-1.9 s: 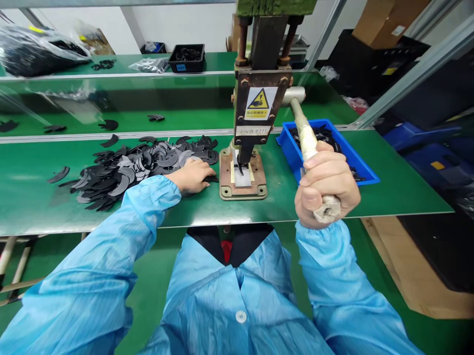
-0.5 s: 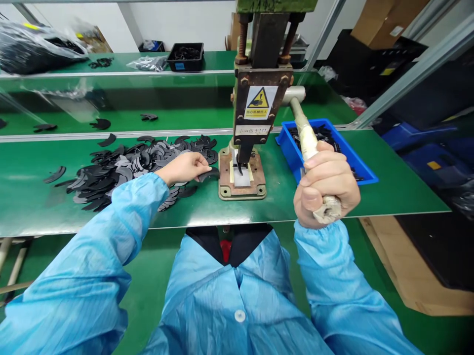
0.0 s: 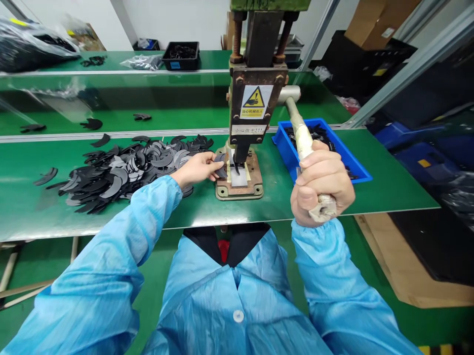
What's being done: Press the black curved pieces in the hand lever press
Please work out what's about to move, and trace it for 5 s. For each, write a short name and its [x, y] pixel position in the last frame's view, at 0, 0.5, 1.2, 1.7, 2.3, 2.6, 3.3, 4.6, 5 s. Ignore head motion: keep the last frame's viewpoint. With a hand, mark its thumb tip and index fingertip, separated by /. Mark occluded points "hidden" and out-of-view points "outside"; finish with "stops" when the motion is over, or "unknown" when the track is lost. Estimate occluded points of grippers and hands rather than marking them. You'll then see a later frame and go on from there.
tape-wrapped press lever: [303, 139] [305, 140] [304, 137] [305, 137] [407, 47] [375, 44] stops
black curved piece with clip: [237, 167] [237, 167] [237, 167] [237, 167] [237, 167] [228, 178] [230, 204] [196, 135] [174, 118]
dark grey curved piece: [221, 166] [225, 163] [226, 163] [227, 163] [225, 164] [214, 181] [222, 201] hidden hidden
left hand: [228, 164]/[219, 166] [232, 162]/[223, 164] [235, 169]/[229, 166] [235, 164]/[225, 168] [235, 162]/[226, 169] [225, 174]/[217, 185] [232, 197]/[222, 205] [205, 137]/[199, 141] [200, 143]/[197, 147]

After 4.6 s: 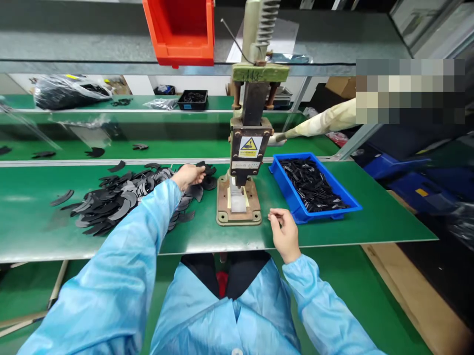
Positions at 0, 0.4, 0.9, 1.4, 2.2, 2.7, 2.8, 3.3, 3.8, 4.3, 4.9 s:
black curved piece with clip: [201, 167] [185, 155] stops
small black clip: hidden hidden hidden hidden hidden hidden [302, 197] [290, 205] [242, 240] [240, 242] [225, 201]
left hand: [208, 167]/[202, 170] [204, 172]/[201, 175] [175, 241]/[166, 224] [210, 229]/[203, 211] [208, 232]/[203, 220] [208, 233]/[205, 223] [208, 233]/[205, 223] [209, 234]/[206, 222] [236, 247]/[236, 231] [240, 250]/[239, 240] [230, 203]/[225, 197]
right hand: [273, 217]/[271, 212] [273, 217]/[269, 215] [269, 217]/[265, 215] [266, 216]/[264, 215] [301, 199]/[304, 195] [296, 196]/[303, 194] [297, 194]/[305, 194] [290, 209]/[289, 203] [248, 243]/[248, 225] [245, 246]/[246, 226] [290, 196]/[298, 171]

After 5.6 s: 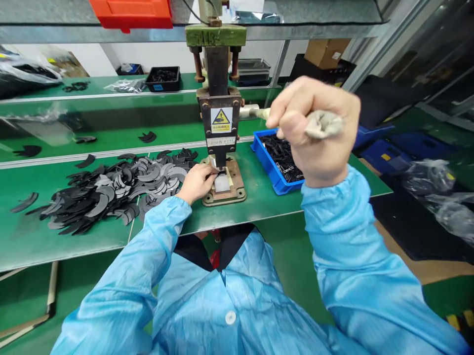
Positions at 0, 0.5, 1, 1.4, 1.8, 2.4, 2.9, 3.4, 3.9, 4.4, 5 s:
tape-wrapped press lever: [285, 118] [262, 144] [261, 145] [261, 146] [264, 146] [265, 144] [262, 145] stops
black curved piece: hidden hidden [146, 217] [176, 227] [212, 173] [216, 172] stops
dark grey curved piece: hidden hidden hidden hidden hidden hidden hidden [170, 213] [175, 223] [208, 172] [210, 171]
left hand: [216, 175]/[219, 175] [214, 192]/[217, 186] [167, 228]/[156, 213] [171, 233]/[175, 227] [214, 170]/[205, 174] [224, 171]/[214, 171] [173, 190]/[171, 184] [187, 230]/[185, 208] [175, 220]/[178, 215] [214, 169]/[207, 172] [216, 170]/[206, 174]
right hand: [287, 119]/[285, 129] [259, 184]/[268, 189] [259, 183]/[269, 184] [259, 182]/[267, 187] [259, 183]/[267, 188] [262, 183]/[267, 187] [261, 181]/[267, 186] [260, 181]/[267, 186] [259, 182]/[267, 186] [260, 181]/[266, 187] [265, 179]/[267, 186]

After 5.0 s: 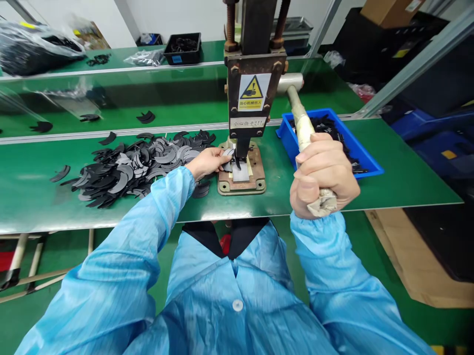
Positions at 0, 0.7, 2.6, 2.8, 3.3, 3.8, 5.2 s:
tape-wrapped press lever: [304, 131] outside outside stops
black curved piece: [238, 162] [226, 168] [180, 111] stops
dark grey curved piece: [228, 158] [218, 168] hidden hidden hidden hidden hidden
left hand: [235, 158]/[224, 162] [226, 161]/[215, 172] unknown
right hand: [307, 177]/[303, 185] [335, 85]/[393, 16] [269, 189]/[267, 184] [267, 189]/[265, 184] [259, 188]/[265, 178] [263, 185]/[268, 175] [268, 190]/[267, 192]

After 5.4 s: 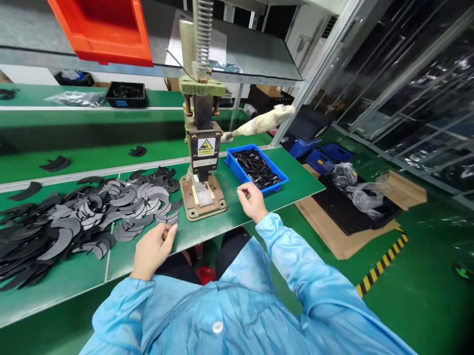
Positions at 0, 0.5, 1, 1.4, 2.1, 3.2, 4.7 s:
tape-wrapped press lever: [261, 124] [261, 124] [261, 124] [261, 124] [261, 124] [254, 145] [240, 165]
small black clip: hidden hidden [257, 160] [258, 166] [226, 223] [202, 185] [204, 186]
left hand: [175, 228]/[171, 235] [176, 227]/[171, 235] [177, 228]/[172, 235] [178, 227]/[172, 236] [220, 231]/[219, 220] [195, 191]/[200, 188] [182, 249]/[182, 235]
right hand: [239, 191]/[237, 191] [236, 160]/[238, 156] [251, 163]/[255, 159] [257, 167]/[255, 164] [229, 225]/[231, 212] [254, 155]/[257, 156] [240, 195]/[245, 198]

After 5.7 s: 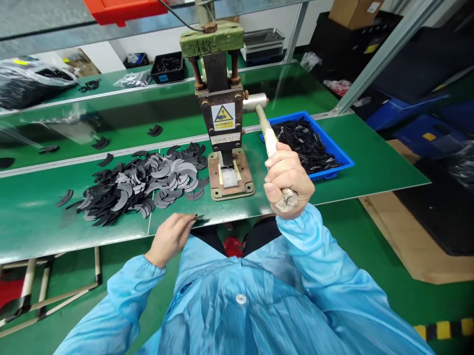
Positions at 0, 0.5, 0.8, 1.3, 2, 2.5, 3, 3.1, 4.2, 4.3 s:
black curved piece: [196, 218] [219, 167] [221, 168] stops
dark grey curved piece: hidden hidden hidden hidden [209, 220] [204, 208] [208, 221] [207, 220] [217, 166] [217, 166]
left hand: [192, 222]/[197, 217] [225, 164]/[217, 167] [230, 166]/[222, 163] [217, 166]/[216, 167] [202, 223]/[209, 218] [201, 204]/[201, 203] [204, 229]/[212, 217] [201, 224]/[209, 215] [224, 165]/[214, 169] [223, 165]/[214, 169]

